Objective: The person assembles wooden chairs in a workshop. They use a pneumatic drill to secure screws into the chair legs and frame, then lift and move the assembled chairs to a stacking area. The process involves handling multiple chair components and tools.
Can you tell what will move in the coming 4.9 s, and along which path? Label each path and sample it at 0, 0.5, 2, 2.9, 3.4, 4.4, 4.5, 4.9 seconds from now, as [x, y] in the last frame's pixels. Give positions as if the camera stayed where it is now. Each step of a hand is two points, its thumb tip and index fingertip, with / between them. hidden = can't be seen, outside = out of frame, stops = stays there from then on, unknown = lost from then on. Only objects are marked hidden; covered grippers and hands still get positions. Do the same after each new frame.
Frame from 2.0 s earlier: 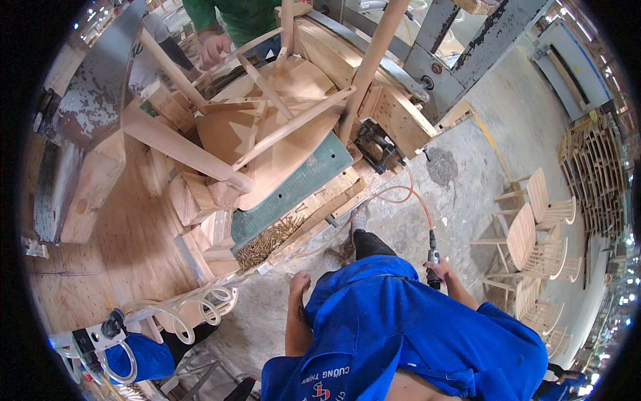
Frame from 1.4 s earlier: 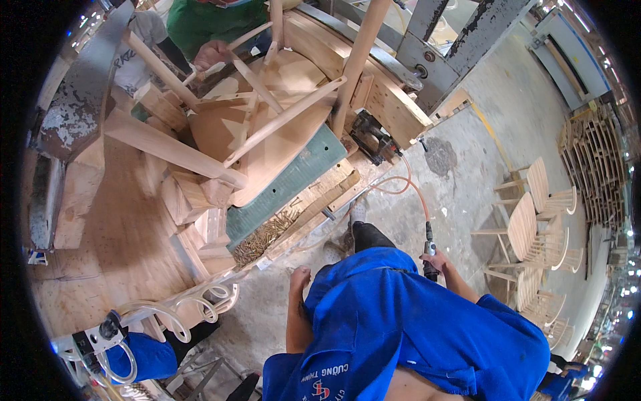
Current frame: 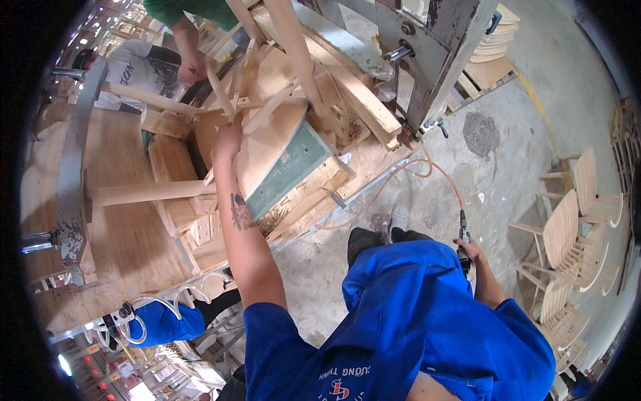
pneumatic drill: [464, 251] [467, 236] [418, 201] [453, 214] [463, 202] [398, 117] [398, 117] hidden
left hand: [242, 110]/[242, 131] [236, 114]/[234, 128] [237, 116]/[238, 133] [234, 114]/[235, 127] [232, 108]/[226, 122] [227, 115]/[224, 129] [225, 114]/[220, 129] [229, 114]/[228, 128]
right hand: [452, 241]/[457, 241] [454, 232]/[459, 229] [444, 220]/[453, 214] [447, 216]/[452, 212] [453, 193]/[450, 199] [411, 175]/[412, 173] [435, 143]/[434, 135] [430, 185]/[430, 180]

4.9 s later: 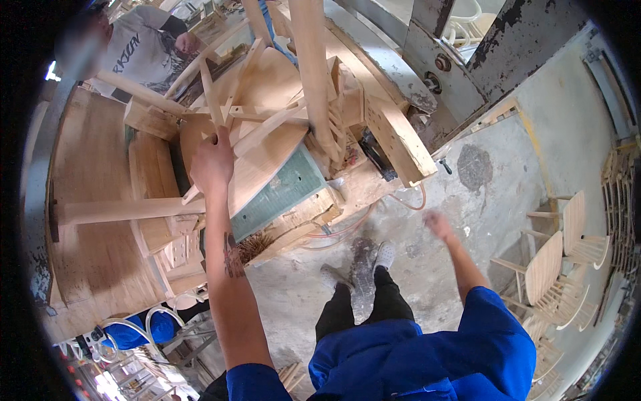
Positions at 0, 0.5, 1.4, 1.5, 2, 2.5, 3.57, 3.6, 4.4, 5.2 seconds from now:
left hand: [221, 128]/[219, 142] [232, 119]/[229, 133] [226, 130]/[213, 132] [231, 115]/[217, 111] [305, 101]/[295, 100] [307, 99]/[297, 97] [122, 347]/[119, 343] [116, 372]/[114, 366] [153, 383]/[154, 365] [143, 210]/[128, 216]
right hand: [423, 220]/[423, 215] [439, 287]/[437, 278] unknown

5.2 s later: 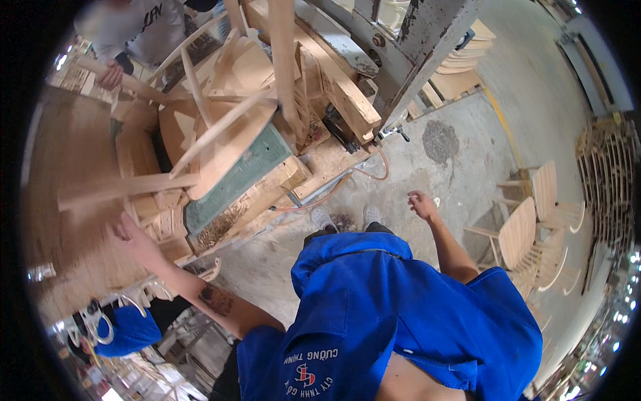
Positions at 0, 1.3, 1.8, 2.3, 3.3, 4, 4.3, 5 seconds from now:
wooden spindle-back chair: [222, 115] [284, 215] [328, 251] [367, 279] [463, 273] [447, 252] [418, 249] [439, 331]
left hand: [125, 212]/[111, 222] [171, 360]/[184, 356] outside outside [534, 358]/[537, 352] [521, 333]/[521, 329] [511, 323]/[512, 320] outside
right hand: [408, 197]/[407, 193] [509, 144]/[506, 115] [564, 97]/[539, 72] outside [380, 328]/[378, 327] [431, 304]/[405, 307] [426, 307]/[398, 312] [402, 361]/[388, 360]

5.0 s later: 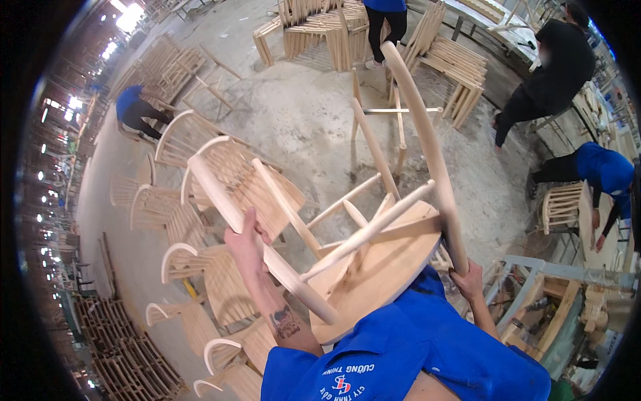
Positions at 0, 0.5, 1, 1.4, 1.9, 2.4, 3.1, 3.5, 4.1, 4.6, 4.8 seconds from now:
wooden spindle-back chair: [373, 263] [294, 119] [286, 106] [261, 76] [223, 29] [223, 2] [216, 5] [220, 11] [206, 8] [209, 9] [207, 15]
left hand: [251, 208]/[250, 213] [171, 105]/[171, 113] [169, 91]/[168, 100] [162, 96]/[162, 103] [154, 40]/[153, 46] [164, 23]/[165, 27] [178, 29]/[180, 33] [172, 37]/[172, 40] [161, 30]/[162, 33] [166, 37]/[167, 42] [168, 43]/[170, 45]
right hand: [451, 271]/[457, 262] [392, 145]/[399, 140] [381, 127]/[386, 122] [346, 72]/[352, 68] [296, 31]/[303, 30] outside outside outside outside outside [231, 1]/[234, 1]

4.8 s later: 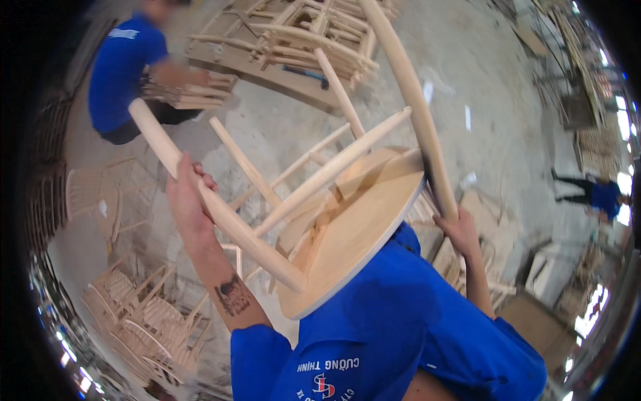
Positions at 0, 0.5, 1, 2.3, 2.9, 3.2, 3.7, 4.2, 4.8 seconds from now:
wooden spindle-back chair: [349, 223] [345, 176] [350, 165] [355, 175] [352, 179] [353, 182] [357, 181] [352, 166] [331, 142]
left hand: [186, 153]/[189, 160] [176, 186]/[181, 195] [178, 169]/[182, 181] [180, 163]/[186, 174] [183, 159]/[187, 171] [182, 159]/[187, 172] [192, 168]/[193, 178] [199, 156]/[198, 163] [242, 79]/[231, 95]
right hand: [436, 219]/[442, 213] [416, 147]/[419, 141] [417, 134]/[419, 131] [417, 150]/[419, 145] [419, 155]/[422, 150] [418, 156]/[421, 149] [418, 163]/[418, 154] [425, 133]/[416, 157] [402, 141]/[389, 153]

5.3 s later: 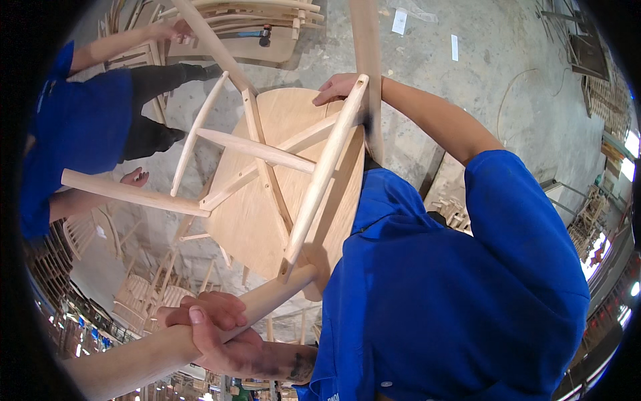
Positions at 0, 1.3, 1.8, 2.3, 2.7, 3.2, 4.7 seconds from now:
wooden spindle-back chair: [285, 180] [271, 181] [243, 187] [254, 191] [268, 204] [271, 204] [228, 291]
left hand: [192, 304]/[196, 316] [239, 307]/[247, 308] [255, 316]/[261, 313] [280, 317]/[287, 314] [286, 314]/[291, 311] [291, 307]/[295, 306] [359, 313]/[319, 315]
right hand: [316, 104]/[320, 106] [268, 138]/[274, 140] [244, 162]/[242, 150] [243, 170]/[251, 157] [260, 157]/[260, 141] [266, 142]/[262, 129] [305, 229]/[293, 232]

